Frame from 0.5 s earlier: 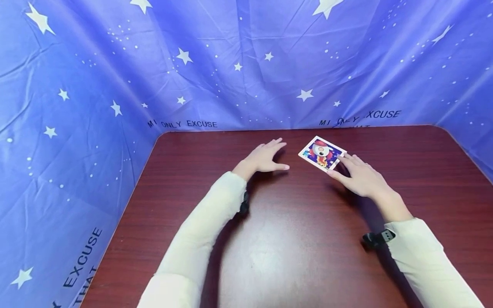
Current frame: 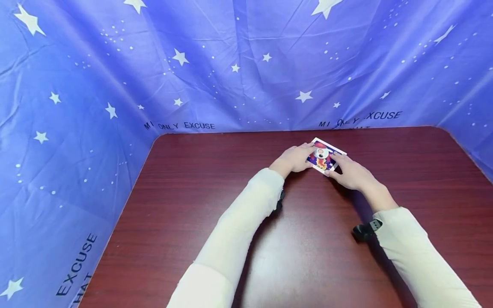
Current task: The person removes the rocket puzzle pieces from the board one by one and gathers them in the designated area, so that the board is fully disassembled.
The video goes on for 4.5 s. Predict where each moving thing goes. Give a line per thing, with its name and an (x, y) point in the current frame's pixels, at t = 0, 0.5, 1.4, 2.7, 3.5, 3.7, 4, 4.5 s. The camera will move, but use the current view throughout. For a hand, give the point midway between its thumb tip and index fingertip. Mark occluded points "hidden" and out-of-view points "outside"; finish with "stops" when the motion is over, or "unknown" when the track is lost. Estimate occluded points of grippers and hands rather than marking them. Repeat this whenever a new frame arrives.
wooden rocket puzzle board: (323, 157) (322, 157) (308, 169) (286, 205) (281, 210) stops
left hand: (320, 155) (320, 157) (305, 172) (277, 215) (272, 220) (273, 218) (273, 217) (269, 207)
right hand: (333, 163) (331, 163) (319, 177) (302, 213) (300, 218) stops

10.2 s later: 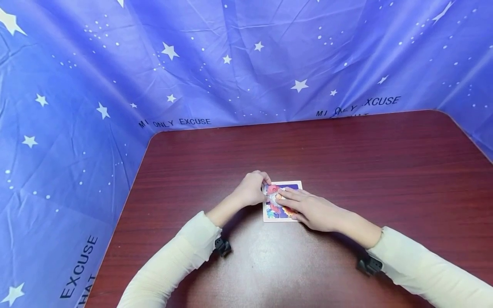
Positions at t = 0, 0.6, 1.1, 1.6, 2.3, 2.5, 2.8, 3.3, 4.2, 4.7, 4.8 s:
red and purple corner puzzle piece: (272, 189) (273, 190) (269, 187) (247, 188) (213, 188) stops
left hand: (273, 194) (273, 190) (271, 184) (246, 185) (211, 185) stops

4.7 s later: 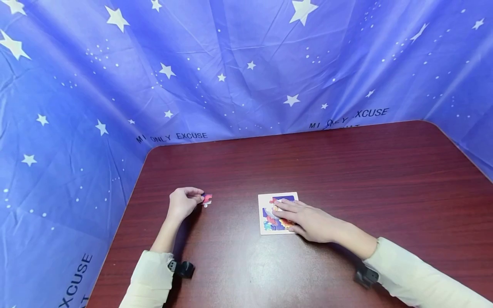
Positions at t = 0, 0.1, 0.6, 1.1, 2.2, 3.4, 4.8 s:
purple, white and red edge puzzle piece: (278, 199) (278, 199) (278, 199) (278, 199) (279, 202) (259, 194) (222, 197)
left hand: (205, 197) (205, 195) (230, 185) (264, 193) (279, 200) (258, 192) (221, 196)

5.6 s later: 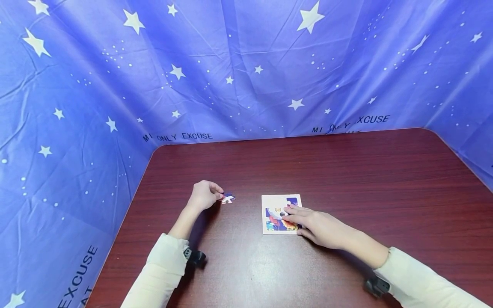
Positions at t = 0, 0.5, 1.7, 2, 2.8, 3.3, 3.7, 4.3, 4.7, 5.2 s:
dark purple corner puzzle piece: (292, 202) (292, 202) (292, 202) (292, 202) (292, 202) (297, 201) (298, 201) (298, 201) (291, 196) (268, 197)
left hand: (225, 195) (234, 192) (282, 200) (286, 202) (300, 206) (297, 201) (298, 199) (300, 199) (291, 193) (268, 194)
right hand: (293, 225) (295, 226) (299, 226) (299, 227) (303, 231) stops

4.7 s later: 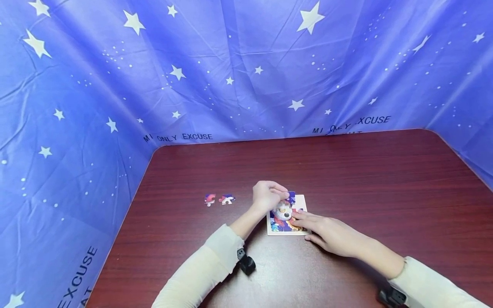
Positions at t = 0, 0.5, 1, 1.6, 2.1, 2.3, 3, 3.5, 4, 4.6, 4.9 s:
dark purple corner puzzle piece: (290, 198) (268, 198) (251, 198) (249, 198) (247, 198) (247, 198) (247, 198) (247, 198) (247, 198) hidden hidden
left hand: (292, 194) (269, 195) (252, 194) (250, 194) (253, 194) (260, 195) (280, 212) (280, 213) (279, 212) (279, 207) (280, 205)
right hand: (303, 231) (302, 231) (302, 231) (302, 231) (301, 231) (301, 231) (291, 234) stops

